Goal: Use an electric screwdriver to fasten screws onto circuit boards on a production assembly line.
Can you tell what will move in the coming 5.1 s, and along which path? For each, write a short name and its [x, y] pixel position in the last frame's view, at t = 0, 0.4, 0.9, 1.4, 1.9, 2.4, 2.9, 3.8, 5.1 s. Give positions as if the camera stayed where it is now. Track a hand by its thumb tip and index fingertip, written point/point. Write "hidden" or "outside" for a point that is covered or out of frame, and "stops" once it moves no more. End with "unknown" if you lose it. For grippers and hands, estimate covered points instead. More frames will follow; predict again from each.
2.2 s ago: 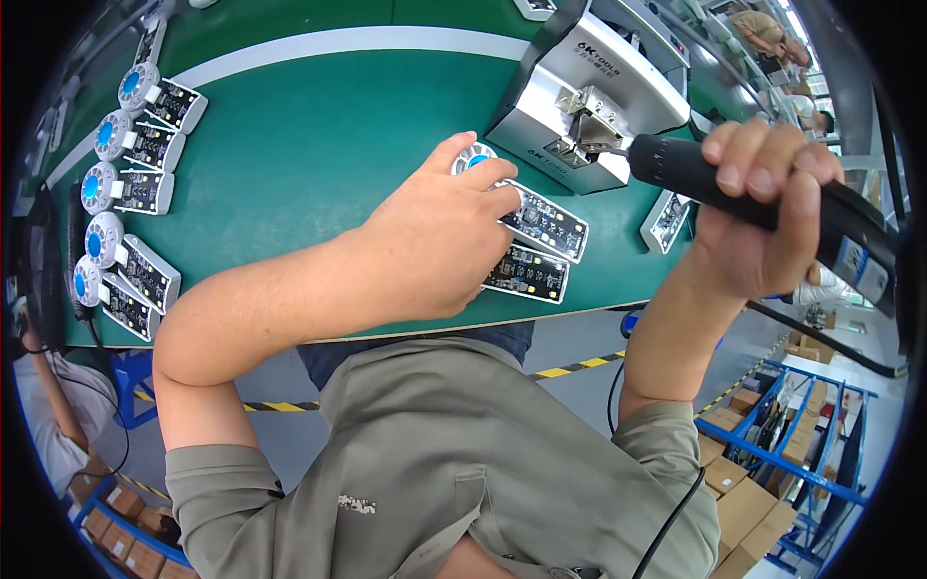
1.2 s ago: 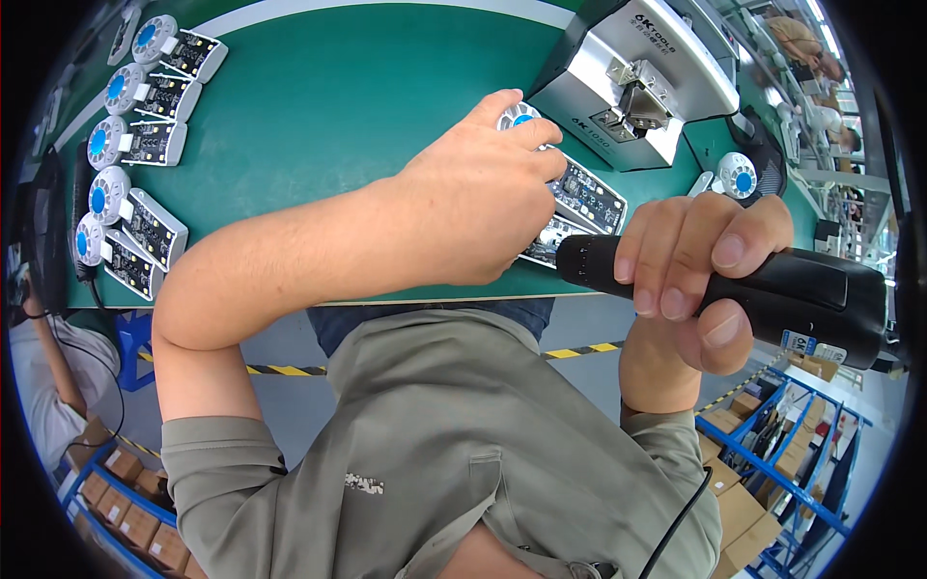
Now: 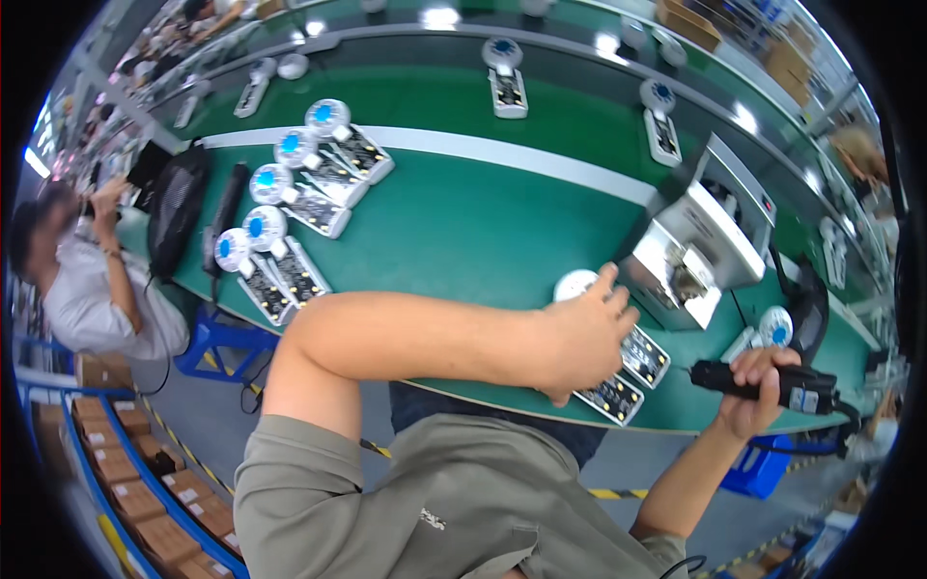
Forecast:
black electric screwdriver: [765, 385] [769, 384] [766, 371] [767, 361] [766, 379] [766, 377] [771, 348] [814, 383] [774, 377]
pair of white handheld fans with exposed circuit boards: [611, 352] [589, 323] [339, 66] [290, 86] [290, 86] [290, 86] [290, 86] [290, 86] hidden
pair of white handheld fans with exposed circuit boards: [269, 265] [269, 265] [269, 265] [269, 265] [269, 265] [269, 265] [269, 276] [593, 346] [590, 344]
left hand: [568, 375]/[592, 344] [545, 347]/[574, 324] [337, 86]/[342, 59] [371, 71]/[391, 48] [432, 97]/[433, 97] [245, 238]/[278, 206] [279, 281]/[310, 247] [560, 376]/[624, 318] [578, 392]/[619, 350]
right hand: [773, 376]/[777, 357] [776, 370]/[778, 352] [778, 367]/[781, 344] [779, 355]/[779, 331] [778, 369]/[780, 344] [776, 364]/[780, 342] [774, 325]/[776, 311] [824, 351]/[837, 315] [762, 364]/[783, 328]

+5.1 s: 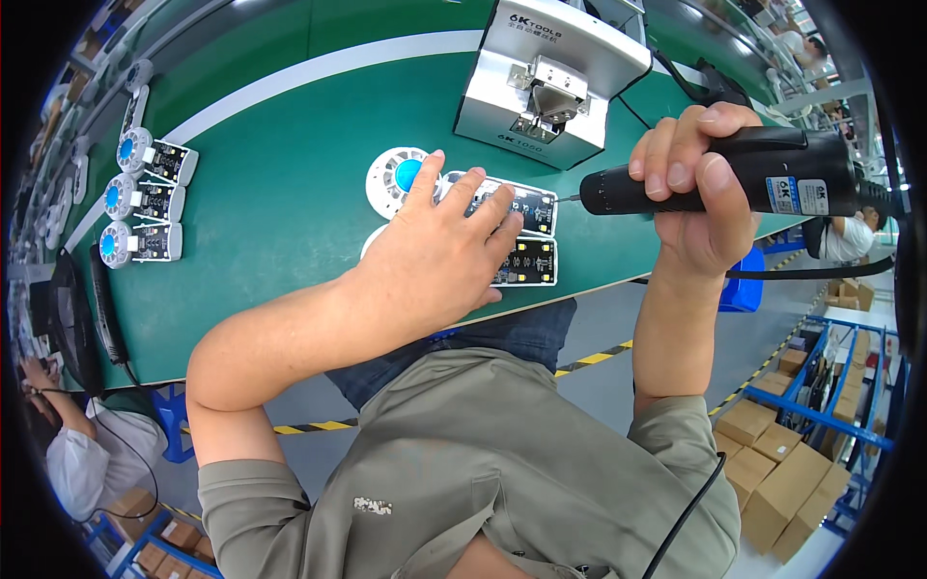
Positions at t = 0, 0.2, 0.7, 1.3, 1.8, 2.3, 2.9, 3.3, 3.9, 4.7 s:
black electric screwdriver: [724, 177] [713, 169] [699, 151] [704, 65] [712, 218] [694, 228] [736, 118] [721, 128] [712, 235] [748, 189]
right hand: [698, 165]/[708, 108] [684, 159]/[696, 110] [675, 149]/[675, 113] [684, 58]/[666, 2] [712, 227]/[709, 155] [685, 242]/[687, 200] [735, 84]/[731, 45] [715, 113]/[703, 38] [713, 239]/[714, 182] [760, 167]/[757, 130]

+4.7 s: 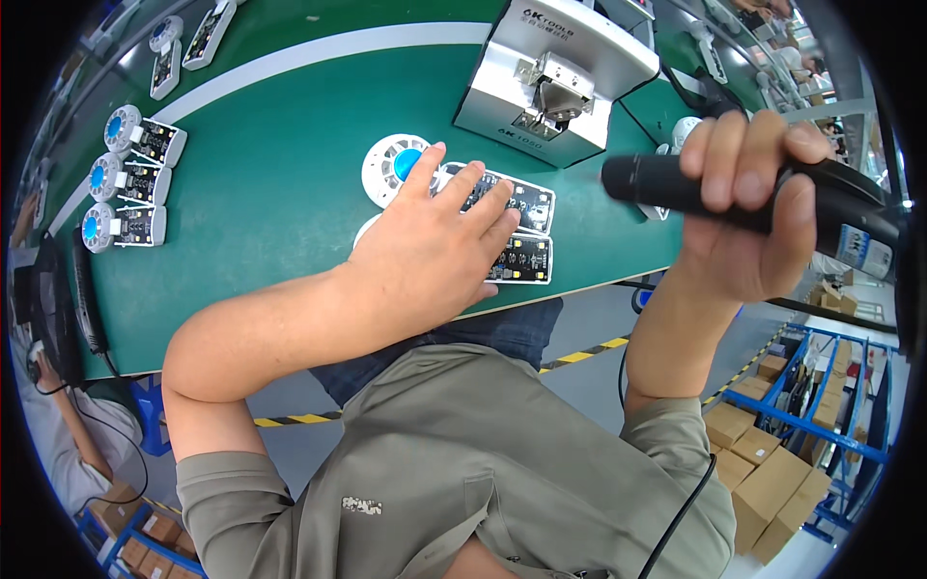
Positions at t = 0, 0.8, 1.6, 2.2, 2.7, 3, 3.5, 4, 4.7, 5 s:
black electric screwdriver: [753, 198] [731, 104] [713, 281] [685, 315] [768, 151] [723, 90] [653, 120] [631, 105] [734, 104] [688, 148]
right hand: [766, 178]/[767, 143] [710, 77]/[699, 44] [722, 299]/[732, 239] [657, 362]/[688, 308] [771, 116]/[782, 79] [698, 78]/[692, 40] [616, 98]/[605, 44] [582, 89]/[569, 55] [700, 53]/[706, 18] [669, 113]/[671, 57]

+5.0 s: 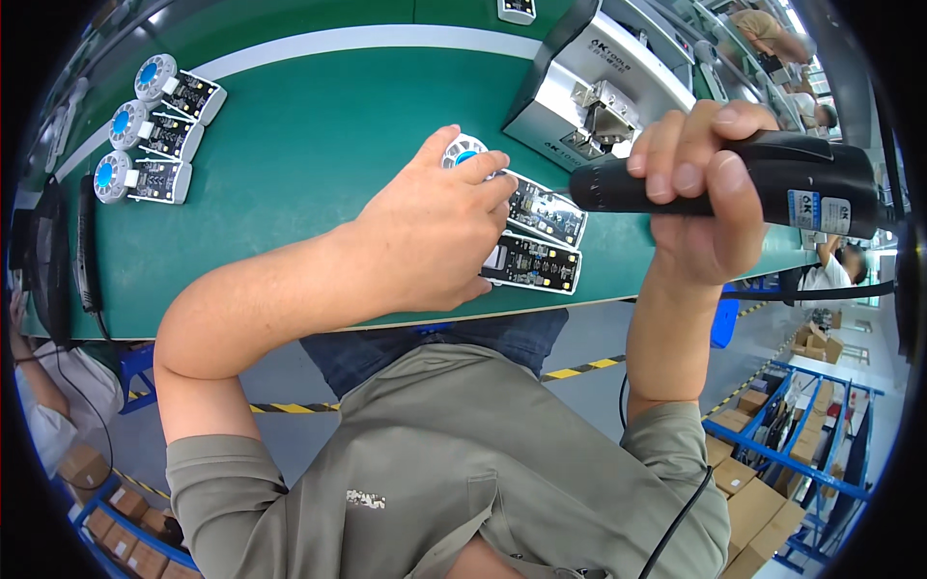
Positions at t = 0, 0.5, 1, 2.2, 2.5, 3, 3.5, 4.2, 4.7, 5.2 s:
black electric screwdriver: [727, 185] [681, 199] [669, 219] [699, 225] [687, 224] [679, 210] [765, 165] [702, 275] [685, 284] [673, 299]
left hand: [476, 270]/[489, 209] [478, 274]/[490, 214] [479, 274]/[488, 217] [483, 261]/[492, 217] [483, 262]/[489, 223] [483, 262]/[490, 223] [481, 265]/[487, 224] [481, 256]/[488, 218] [484, 257]/[489, 221] [479, 270]/[484, 236]
right hand: [715, 155]/[725, 112] [651, 199]/[659, 148] [652, 224]/[656, 171] [702, 227]/[700, 163] [697, 223]/[691, 160] [671, 211]/[666, 167] [770, 137]/[782, 119] [706, 292]/[716, 231] [687, 326]/[705, 258] [614, 348]/[654, 291]

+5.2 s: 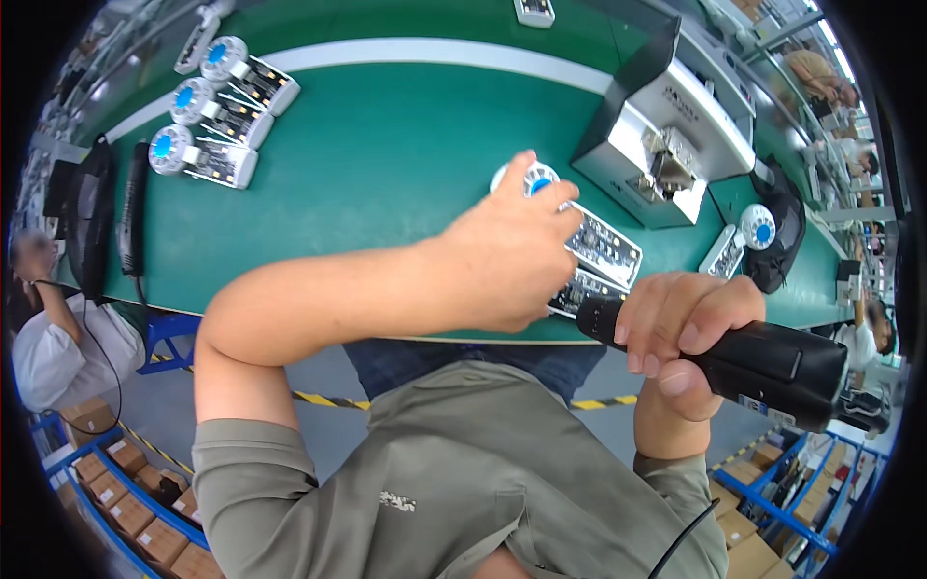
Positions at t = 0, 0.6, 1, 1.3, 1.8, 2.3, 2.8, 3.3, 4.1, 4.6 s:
black electric screwdriver: [717, 352] [764, 290] [761, 282] [764, 284] [764, 270] [762, 270] [759, 259] [763, 265] stops
pair of white handheld fans with exposed circuit boards: [565, 246] [566, 268] [579, 251] [542, 166] outside [165, 54] stops
white handheld fan with exposed circuit board: [201, 156] [201, 156] [201, 156] [201, 156] [201, 156] [201, 156] [204, 161] [226, 139] outside outside
white handheld fan with exposed circuit board: hidden [713, 37] [713, 37] [713, 37] [713, 37] [713, 37] [713, 37] [713, 37] outside outside
left hand: [533, 295]/[543, 263] [544, 293]/[576, 248] [527, 289]/[551, 252] [474, 241]/[509, 184] [523, 36]/[517, 7] [344, 38]/[365, 0] [183, 186]/[195, 145] [236, 178]/[236, 129] outside [419, 25]/outside
right hand: [658, 391]/[701, 343] [768, 271]/[773, 255] [758, 260]/[764, 244] [760, 273]/[766, 251] [771, 269]/[769, 240] [774, 271]/[772, 240] [771, 250]/[768, 222] [769, 264]/[772, 231] [769, 281]/[771, 248] [769, 280]/[771, 247]

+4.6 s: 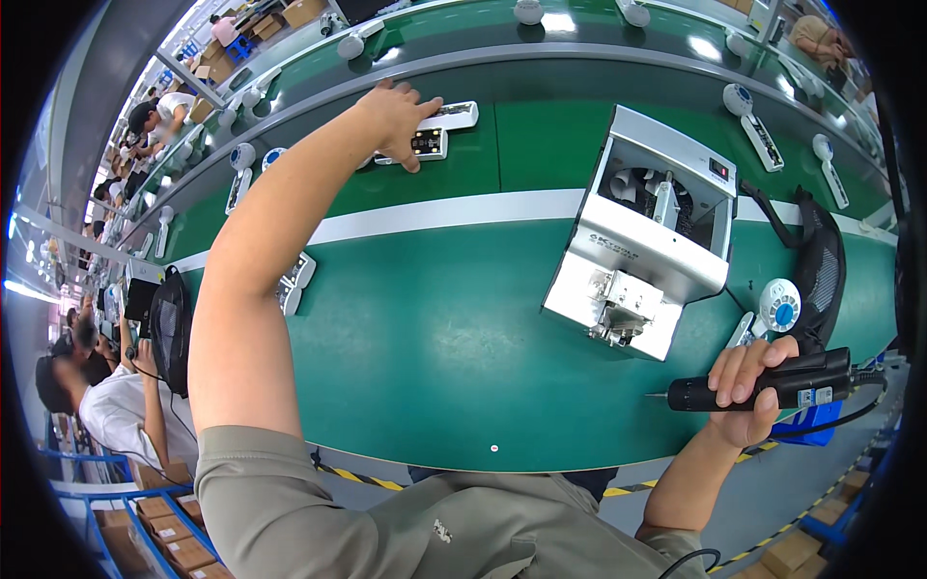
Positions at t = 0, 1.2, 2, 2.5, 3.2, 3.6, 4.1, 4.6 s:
black electric screwdriver: [760, 386] [761, 377] [756, 424] [758, 443] [742, 406] [697, 449] [694, 414] [747, 436]
white handheld fan with exposed circuit board: [403, 145] [425, 355] [421, 397] [460, 393] [520, 426] stops
white handheld fan with exposed circuit board: [432, 116] [469, 305] [460, 335] [462, 325] [540, 357] stops
left hand: [412, 169]/[433, 108] [453, 350]/[435, 284] [429, 412]/[426, 363] [460, 397]/[463, 355] [510, 438]/[535, 390] stops
right hand: [767, 397]/[774, 352] [760, 365]/[763, 327] [766, 410]/[770, 340] [770, 432]/[781, 370] [755, 392]/[750, 347] [705, 442]/[723, 385] [699, 406]/[692, 361] [792, 440]/[805, 409]

